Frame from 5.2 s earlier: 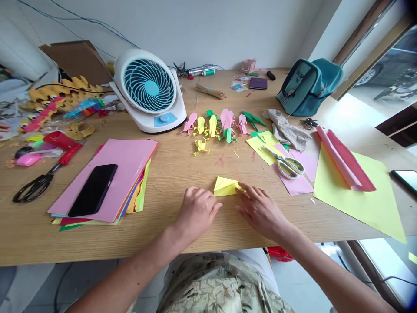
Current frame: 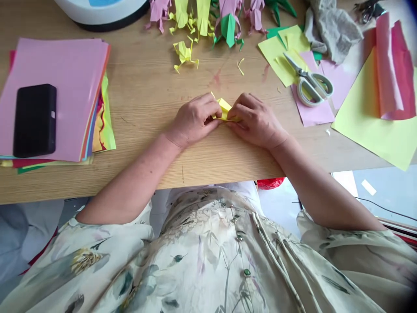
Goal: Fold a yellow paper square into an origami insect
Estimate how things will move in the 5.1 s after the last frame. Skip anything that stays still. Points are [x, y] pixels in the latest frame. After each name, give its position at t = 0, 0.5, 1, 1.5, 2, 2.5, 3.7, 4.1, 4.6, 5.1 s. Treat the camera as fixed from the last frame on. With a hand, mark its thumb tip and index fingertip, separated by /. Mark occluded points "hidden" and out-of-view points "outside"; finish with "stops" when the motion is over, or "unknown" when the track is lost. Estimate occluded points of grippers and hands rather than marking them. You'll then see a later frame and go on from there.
folded yellow origami paper: [223, 110] [223, 112] [220, 120] [220, 118] [220, 120] stops
left hand: [222, 120]/[219, 120] [219, 124]/[217, 125] [215, 131]/[216, 135] [215, 131]/[215, 133] [217, 129]/[214, 130] [216, 127]/[214, 130] [216, 126]/[213, 130] [216, 125]/[213, 129] [215, 126]/[214, 130] [212, 126]/[217, 119]
right hand: [227, 121]/[229, 119] [229, 123]/[232, 124] [234, 131]/[232, 134] [235, 127]/[234, 130] [233, 126]/[236, 129] [245, 142]/[235, 132] [242, 145]/[235, 128] [242, 144]/[236, 128] [238, 144]/[234, 127] [234, 144]/[230, 134]

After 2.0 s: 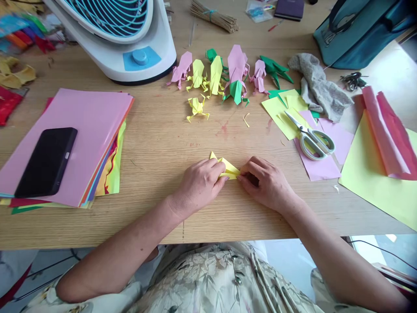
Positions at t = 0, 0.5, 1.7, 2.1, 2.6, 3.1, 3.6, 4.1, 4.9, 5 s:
left hand: [224, 177]/[221, 178] [223, 174]/[221, 178] [223, 174]/[220, 178] [223, 174]/[220, 178] [222, 174]/[220, 178] [219, 174]/[225, 168] [219, 173]/[225, 171] [220, 173]/[225, 171] [216, 175]/[225, 173] [215, 175]/[224, 172]
right hand: [240, 175]/[243, 178] [252, 194]/[243, 183] [249, 196]/[242, 178] [249, 195]/[243, 178] [245, 195]/[241, 177] [241, 194]/[237, 183] [240, 194]/[237, 182] [241, 194]/[237, 179] [237, 196]/[235, 177] [236, 196]/[234, 176]

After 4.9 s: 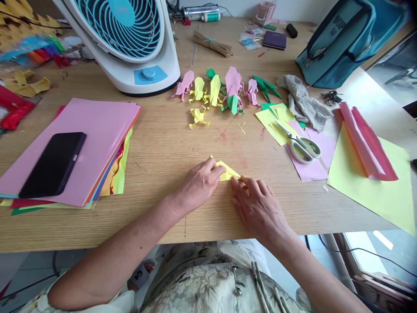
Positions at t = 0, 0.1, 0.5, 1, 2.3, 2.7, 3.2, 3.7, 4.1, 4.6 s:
left hand: [217, 176]/[224, 174] [215, 176]/[224, 174] [213, 175]/[225, 173] [225, 179]/[223, 167] [213, 177]/[216, 150] [214, 178]/[216, 151] [213, 177]/[215, 152] [213, 177]/[213, 153] [212, 175]/[212, 152] [215, 172]/[213, 153]

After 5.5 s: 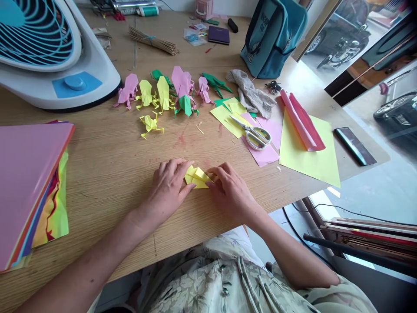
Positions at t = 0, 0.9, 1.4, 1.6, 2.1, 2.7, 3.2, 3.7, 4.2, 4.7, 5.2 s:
folded yellow origami paper: [197, 177] [205, 180] [203, 188] [203, 189] [202, 186] [199, 180] [180, 160] [182, 161] [177, 158] [180, 160] [175, 164]
left hand: [192, 181]/[194, 163] [203, 179]/[207, 157] [204, 182]/[207, 160] [203, 181]/[206, 161] [209, 200]/[206, 171] [208, 196]/[199, 156] [182, 164]/[177, 172] [183, 165]/[175, 175] [175, 158]/[172, 167] [177, 159]/[174, 164] [172, 160]/[168, 158]
right hand: [210, 182]/[207, 175] [208, 179]/[208, 173] [210, 183]/[208, 177] [211, 182]/[209, 176] [210, 184]/[210, 184] [201, 181]/[207, 182] [183, 153]/[190, 158] [182, 165]/[187, 162] [188, 162]/[184, 154] [187, 154]/[189, 159] [184, 161]/[185, 165]

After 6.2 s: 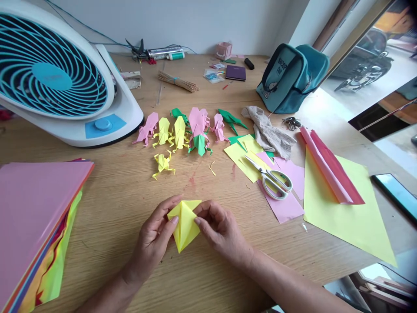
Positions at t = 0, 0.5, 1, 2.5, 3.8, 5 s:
folded yellow origami paper: [184, 223] [190, 223] [195, 234] [202, 226] [193, 252] [206, 227]
left hand: [176, 217]/[180, 199] [183, 217]/[189, 205] [189, 218]/[189, 216] [198, 218]/[194, 219] [201, 234]/[207, 215] [202, 238]/[204, 240]
right hand: [195, 221]/[194, 220] [197, 217]/[199, 213] [201, 222]/[196, 219] [201, 220]/[210, 217] [217, 231]/[203, 239] [220, 233]/[217, 232]

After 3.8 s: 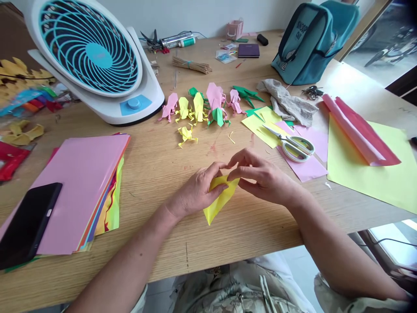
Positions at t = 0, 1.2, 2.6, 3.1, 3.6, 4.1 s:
folded yellow origami paper: [220, 196] [229, 181] [236, 187] [232, 183] [221, 179] [222, 178]
left hand: [226, 184]/[230, 168] [226, 189]/[227, 193] [228, 196]/[230, 198] [231, 190]/[234, 179] [228, 179]/[226, 171] [227, 178]/[225, 172]
right hand: [241, 178]/[229, 182] [242, 186]/[239, 185] [256, 189]/[251, 187] [250, 186]/[246, 185] [231, 176]/[227, 162] [232, 170]/[230, 163]

